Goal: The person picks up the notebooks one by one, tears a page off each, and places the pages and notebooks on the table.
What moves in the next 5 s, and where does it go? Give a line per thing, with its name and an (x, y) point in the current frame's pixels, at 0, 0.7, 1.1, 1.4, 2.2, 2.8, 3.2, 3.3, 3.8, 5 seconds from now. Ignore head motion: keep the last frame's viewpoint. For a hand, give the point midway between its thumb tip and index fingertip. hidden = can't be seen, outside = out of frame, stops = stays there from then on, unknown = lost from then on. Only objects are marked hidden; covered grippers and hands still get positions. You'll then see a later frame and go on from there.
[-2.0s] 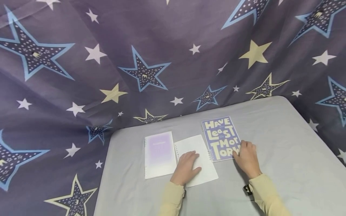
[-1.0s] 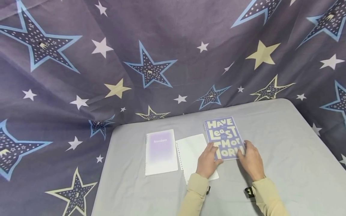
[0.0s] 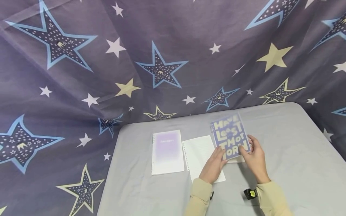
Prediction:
blue spiral notebook with large lettering: (230, 138) (218, 140) (216, 140) (216, 141) stops
left hand: (221, 154) (205, 146) (187, 142) (180, 144) (189, 152) (206, 146) (207, 146) (207, 146) (207, 146) (210, 140)
right hand: (239, 140) (211, 148) (205, 153) (204, 156) (205, 155) (215, 135) (213, 131) (214, 130) (214, 130) (224, 133)

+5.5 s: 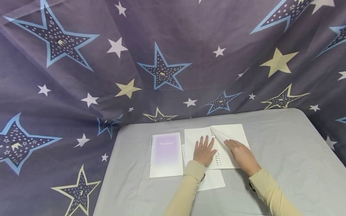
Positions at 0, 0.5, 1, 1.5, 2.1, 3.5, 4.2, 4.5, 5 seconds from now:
white notebook page: (228, 148) (227, 147) (228, 148) (229, 153) (231, 165) (235, 185) (238, 194) (242, 197) (241, 193)
right hand: (223, 144) (223, 149) (222, 153) (226, 161) (235, 175) (242, 199) (241, 205) (243, 205) (248, 188)

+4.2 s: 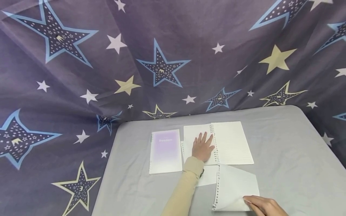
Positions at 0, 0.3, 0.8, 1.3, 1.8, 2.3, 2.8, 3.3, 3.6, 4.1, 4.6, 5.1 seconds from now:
white notebook page: (236, 189) (240, 192) (239, 188) (247, 172) (253, 171) (261, 168) (273, 164) (278, 166) stops
left hand: (208, 140) (207, 139) (210, 151) (225, 174) (235, 178) (240, 168) (249, 163) (256, 166) (256, 166) (251, 163) (222, 151) (195, 147)
right hand: (239, 200) (241, 200) (246, 184) (260, 163) (266, 155) (275, 165) (288, 163) (289, 160) (290, 159) (286, 152) (240, 151) (213, 156)

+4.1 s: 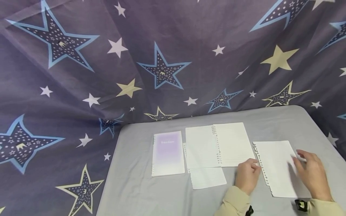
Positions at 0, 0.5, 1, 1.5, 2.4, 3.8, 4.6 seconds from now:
left hand: (255, 164) (224, 153) (197, 149) (188, 150) (182, 151) (194, 144) (209, 146)
right hand: (290, 154) (242, 153) (215, 157) (210, 159) (210, 159) (204, 157) (214, 146)

